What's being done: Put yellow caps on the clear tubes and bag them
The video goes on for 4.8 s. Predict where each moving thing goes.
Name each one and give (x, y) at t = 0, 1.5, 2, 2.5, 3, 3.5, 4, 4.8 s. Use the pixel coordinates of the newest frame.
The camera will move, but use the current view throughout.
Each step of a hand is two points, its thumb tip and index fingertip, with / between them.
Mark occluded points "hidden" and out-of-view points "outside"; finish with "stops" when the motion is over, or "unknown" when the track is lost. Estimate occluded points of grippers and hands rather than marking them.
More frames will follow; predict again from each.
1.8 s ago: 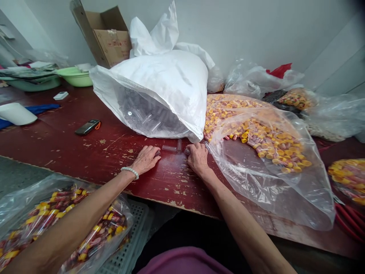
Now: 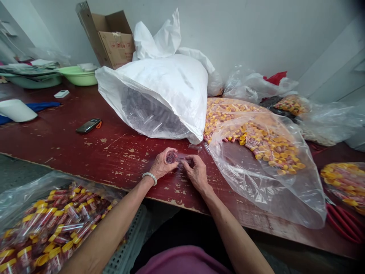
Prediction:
bunch of clear plastic tubes: (172, 157) (172, 157) (173, 157) (174, 157) (175, 157) (176, 156) (183, 160) (188, 167)
left hand: (177, 162)/(176, 152) (181, 161)/(177, 152) (182, 161)/(178, 152) (183, 159)/(179, 151) (183, 162)/(180, 153) (184, 161)/(180, 153) (191, 167)/(187, 157) (195, 173)/(194, 163)
right hand: (183, 161)/(185, 159) (252, 162)/(261, 157) unknown

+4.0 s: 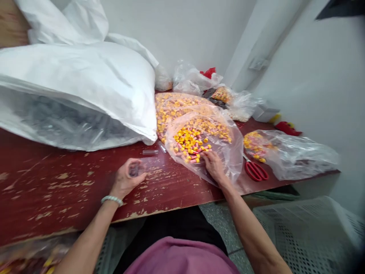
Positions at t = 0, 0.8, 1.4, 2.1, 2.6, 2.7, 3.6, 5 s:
bunch of clear plastic tubes: (136, 169) (143, 174) (144, 173) (144, 174) (143, 173) (143, 174) (145, 174) (146, 171)
yellow cap with pink insert: hidden hidden hidden (187, 154) (144, 175) (146, 174) stops
yellow cap with pink insert: hidden hidden hidden hidden hidden hidden (175, 156) (148, 166)
left hand: (146, 173)/(141, 163) (151, 178)/(148, 168) stops
right hand: (204, 155)/(202, 153) (164, 172)/(153, 169) (194, 160)/(194, 159) (189, 158)/(186, 153) (156, 172)/(145, 167) (158, 175)/(146, 172) (173, 159)/(172, 155) (181, 152)/(180, 148)

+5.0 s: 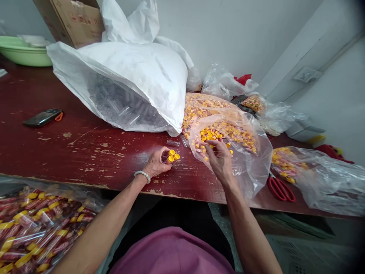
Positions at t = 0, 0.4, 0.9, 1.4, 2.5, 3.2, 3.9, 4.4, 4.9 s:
bunch of clear plastic tubes: (170, 157) (168, 156) (171, 156) (170, 157) (166, 157) (130, 197) hidden hidden hidden
yellow cap with pink insert: (204, 143) (166, 151) (166, 154) (165, 154) hidden hidden hidden hidden hidden
left hand: (173, 165)/(172, 154) (171, 164)/(171, 155) (171, 164)/(172, 154) (172, 164)/(172, 154) (173, 168)/(172, 157) (146, 205)/(143, 194) outside (103, 167)/(104, 158) (171, 147)/(178, 143)
right hand: (206, 146)/(206, 143) (174, 153)/(168, 145) (200, 149)/(193, 144) unknown

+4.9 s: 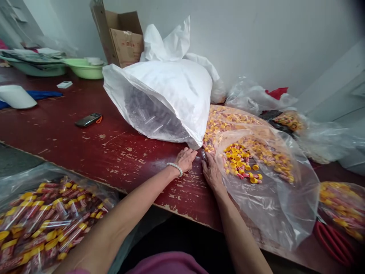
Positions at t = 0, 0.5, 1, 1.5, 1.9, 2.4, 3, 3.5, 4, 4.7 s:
bunch of clear plastic tubes: (200, 155) (187, 163) (183, 165) (163, 155) (165, 157) (162, 154) (114, 151) (124, 161) (123, 161) (150, 167)
left hand: (190, 160)/(198, 157) (181, 162)/(189, 159) (181, 172)/(190, 166) (170, 156)/(170, 149) (173, 156)/(176, 156) (170, 156)/(172, 149) (129, 150)/(123, 142) (139, 162)/(135, 152) (137, 163)/(133, 151) (155, 168)/(158, 160)
right hand: (205, 161)/(205, 152) (192, 169)/(187, 161) (189, 168)/(192, 162) (192, 144)/(188, 139) (182, 154)/(180, 150) (186, 152)/(181, 146) (184, 155)/(183, 149) (161, 171)/(158, 160) (152, 174)/(150, 169) (163, 170)/(155, 168)

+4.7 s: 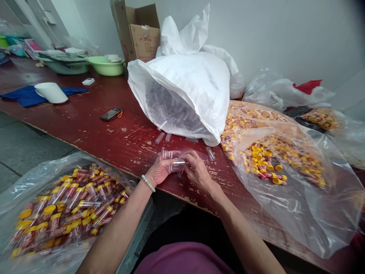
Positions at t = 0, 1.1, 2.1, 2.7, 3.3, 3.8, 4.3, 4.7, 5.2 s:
bunch of clear plastic tubes: (172, 160) (196, 163) (212, 169) (217, 175) stops
yellow cap with pink insert: hidden hidden hidden (279, 169) (229, 180) (224, 181) (223, 182) (223, 182) (226, 181)
left hand: (177, 161)/(179, 153) (202, 175)/(199, 155) (220, 182)/(217, 161) (218, 186)/(223, 167) (221, 187)/(221, 167) (220, 189)/(221, 168) (218, 188)/(222, 169) (217, 186)/(222, 168) (220, 189)/(223, 169)
right hand: (185, 163)/(177, 160) (191, 173)/(200, 153) (261, 171)/(253, 162) (274, 173)/(275, 167) (229, 187)/(227, 180) (225, 189)/(221, 182) (251, 174)/(248, 171) (259, 176)/(257, 171) (228, 187)/(227, 185)

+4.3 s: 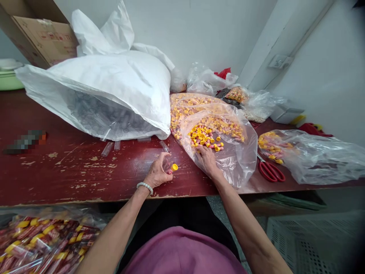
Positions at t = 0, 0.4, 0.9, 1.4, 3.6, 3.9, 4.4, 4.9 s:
bunch of clear plastic tubes: (168, 164) (168, 164) (169, 163) (168, 165) (155, 158) (163, 161) (168, 164) (169, 165)
yellow cap with pink insert: (175, 167) (174, 167) (174, 165) (187, 156) hidden hidden hidden hidden
yellow cap with pink insert: hidden hidden hidden hidden hidden (230, 147) (218, 146) (175, 164)
left hand: (172, 174)/(172, 157) (171, 173)/(172, 156) (173, 173)/(172, 156) (171, 175)/(173, 158) (166, 164)/(158, 150) (174, 167)/(166, 152) (171, 173)/(172, 157) (172, 174)/(172, 157)
right hand: (197, 151)/(195, 149) (201, 150)/(200, 148) (176, 169)/(175, 168) (187, 160)/(191, 162) (331, 168)/(327, 161) (232, 151)/(226, 147) (219, 145)/(216, 142) (179, 169)/(174, 166)

